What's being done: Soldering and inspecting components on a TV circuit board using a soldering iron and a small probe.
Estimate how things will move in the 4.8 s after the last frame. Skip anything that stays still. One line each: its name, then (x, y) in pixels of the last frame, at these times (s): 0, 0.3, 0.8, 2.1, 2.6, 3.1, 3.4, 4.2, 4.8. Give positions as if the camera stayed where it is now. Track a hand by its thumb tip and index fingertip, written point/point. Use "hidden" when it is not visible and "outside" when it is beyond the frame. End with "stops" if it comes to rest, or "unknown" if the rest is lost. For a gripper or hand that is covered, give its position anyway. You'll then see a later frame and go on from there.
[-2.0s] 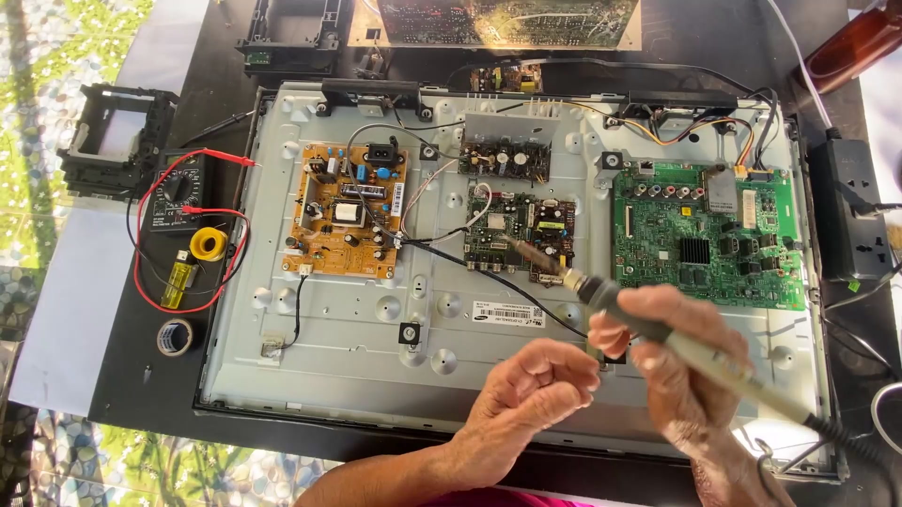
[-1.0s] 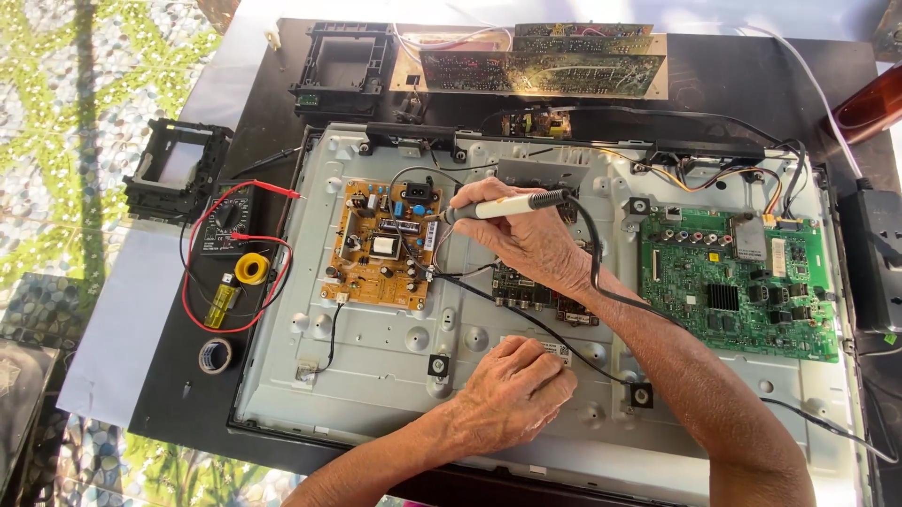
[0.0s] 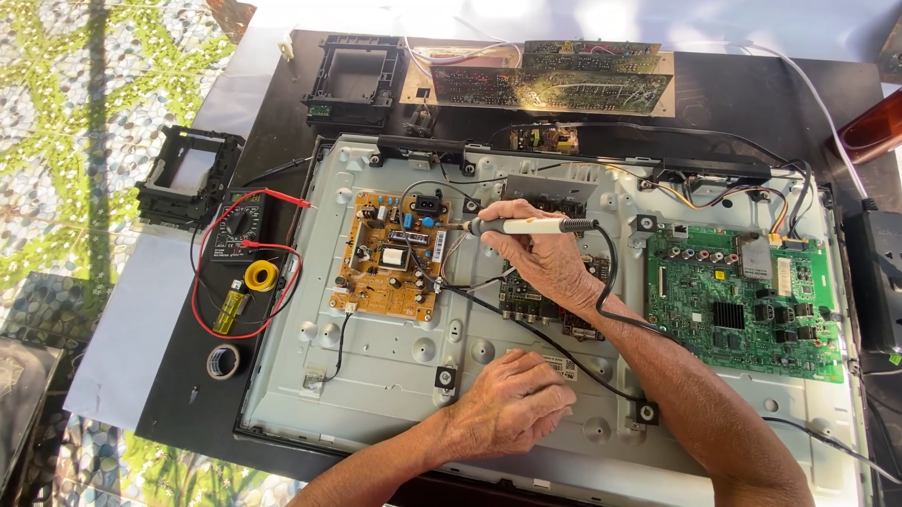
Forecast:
soldering iron with white and gray handle: (521, 227) (517, 237) (519, 242) (525, 268) (510, 279) (508, 271) (502, 271) (506, 271) (508, 276)
left hand: (568, 400)/(566, 398) (560, 392)/(563, 388) (562, 392)/(564, 390) (518, 435)/(537, 423) (425, 379)/(392, 336) (424, 377)/(409, 332) (423, 371)/(408, 328) stops
right hand: (489, 234)/(483, 220) (483, 243)/(479, 229) (482, 245)/(479, 230) (492, 253)/(478, 249) (467, 277)/(465, 255) (468, 270)/(461, 252) (462, 272)/(461, 252) (466, 269)/(465, 249) (468, 272)/(466, 256)

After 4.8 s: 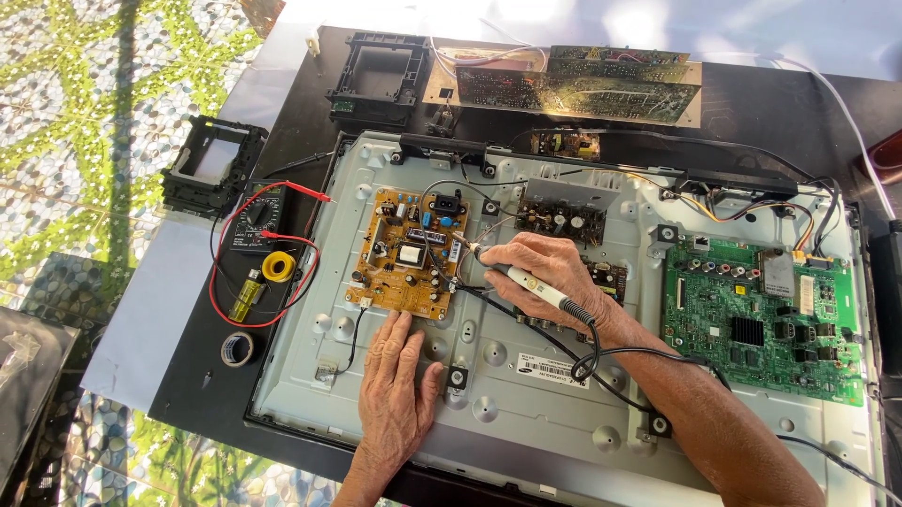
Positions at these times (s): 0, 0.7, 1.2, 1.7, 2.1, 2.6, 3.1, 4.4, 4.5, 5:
soldering iron with white and gray handle: (526, 280) (524, 275) (525, 274) (531, 272) (530, 270) (530, 268) (530, 268) (504, 222) (500, 216) (487, 208)
right hand: (485, 274)/(484, 258) (485, 270)/(483, 252) (485, 269)/(483, 250) (494, 260)/(491, 249) (492, 259)/(489, 249) (495, 259)/(490, 246) (495, 259)/(488, 247) (466, 222)/(460, 206) (459, 211)/(457, 206) (449, 208)/(447, 203)

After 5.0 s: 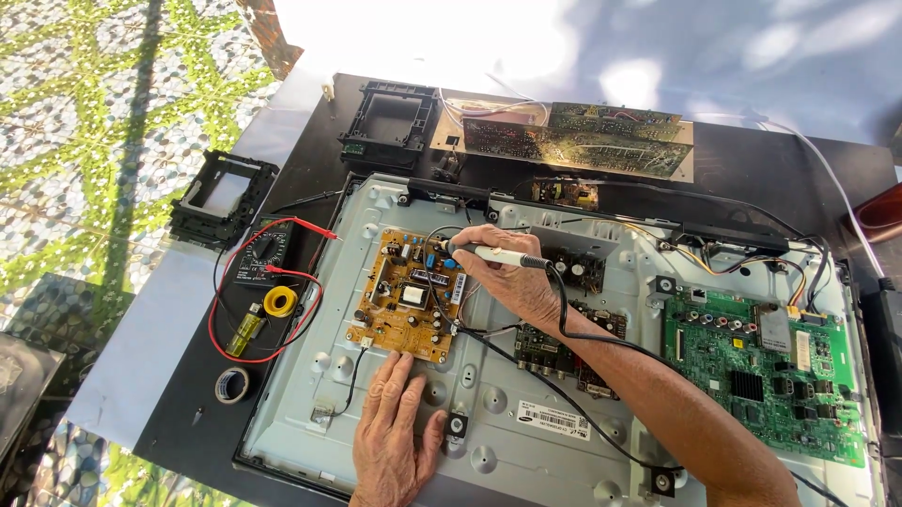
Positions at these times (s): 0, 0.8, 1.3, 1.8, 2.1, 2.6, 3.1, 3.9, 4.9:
soldering iron with white and gray handle: (492, 253) (491, 257) (493, 256) (481, 260) (479, 259) (480, 261) (480, 263) (499, 254) (495, 277)
right hand: (456, 252)/(453, 247) (454, 255)/(451, 244) (455, 255)/(452, 244) (445, 262)/(440, 247) (444, 262)/(439, 247) (444, 263)/(439, 248) (444, 264)/(439, 250) (463, 256)/(459, 242) (461, 263)/(465, 270)

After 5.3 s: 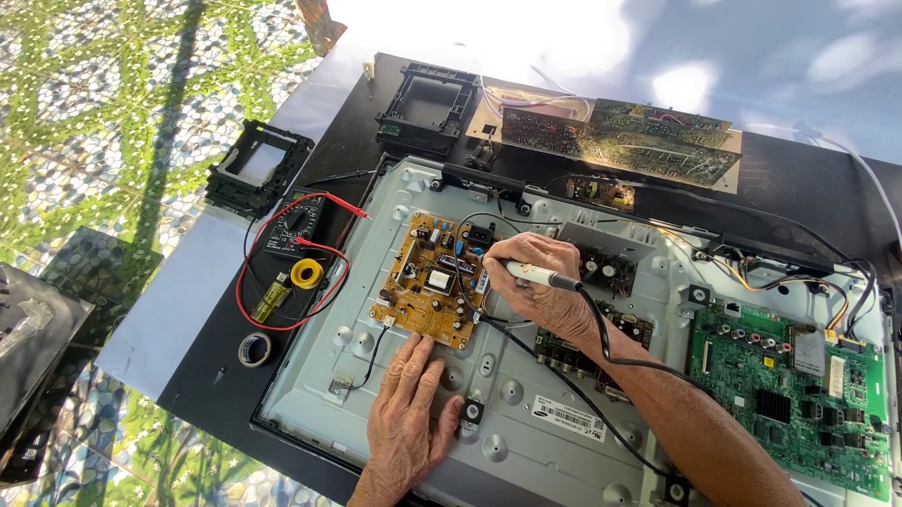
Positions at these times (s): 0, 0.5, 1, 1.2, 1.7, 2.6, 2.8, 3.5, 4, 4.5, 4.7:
soldering iron with white and gray handle: (523, 270) (552, 257) (555, 252) (557, 251) (561, 247) (570, 281) (564, 282) (546, 285) (564, 286) (690, 323) (764, 365)
right hand: (488, 256)/(490, 262) (510, 241)/(515, 254) (512, 241)/(517, 253) (517, 241)/(524, 254) (521, 239)/(523, 251) (532, 284)/(520, 278) (524, 284)/(515, 279) (504, 288)/(498, 281) (522, 289)/(512, 282) (626, 335)/(623, 302) (685, 360)/(691, 330)

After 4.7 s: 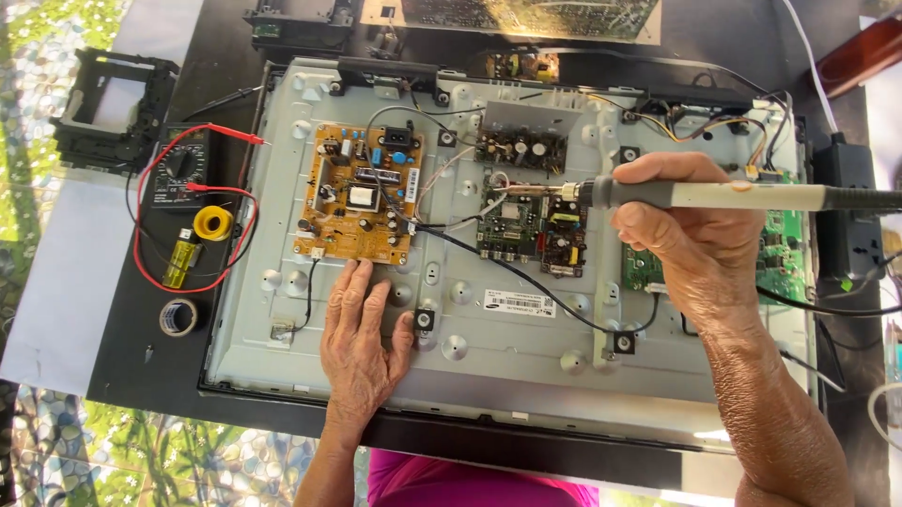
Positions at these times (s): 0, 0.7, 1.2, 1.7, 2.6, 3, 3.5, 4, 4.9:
soldering iron with white and gray handle: (700, 196) (724, 203) (744, 148) (720, 171) (699, 201) (700, 219) (690, 216) (685, 220) (680, 217)
left hand: (408, 312)/(390, 285) (409, 311)/(395, 285) (414, 310)/(400, 280) (413, 311)/(398, 280) (462, 317)/(461, 294) stops
right hand: (624, 210)/(628, 179) (675, 198)/(662, 192) (714, 148)/(674, 164) (671, 175)/(653, 189) (650, 198)/(647, 202) (654, 209)/(641, 209) (640, 209)/(629, 212) (636, 211)/(624, 213) (632, 210)/(620, 212)

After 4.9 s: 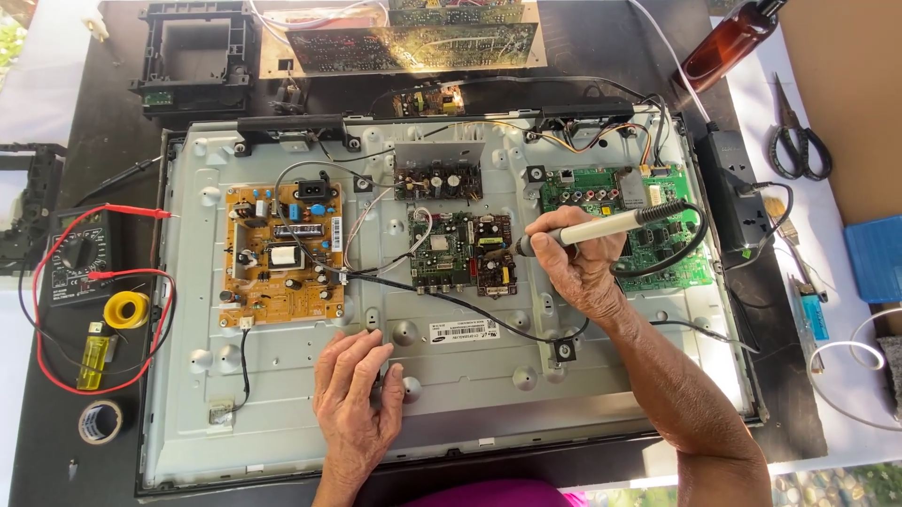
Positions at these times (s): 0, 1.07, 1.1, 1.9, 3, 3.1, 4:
soldering iron with white and gray handle: (581, 231) (605, 232) (602, 233) (686, 180) (738, 164) (739, 161) (825, 184)
right hand: (537, 232)/(530, 234) (557, 234)/(549, 236) (554, 235)/(547, 237) (643, 193)/(629, 205) (677, 161)/(673, 157) (681, 158)/(670, 157) (766, 172)/(753, 161)

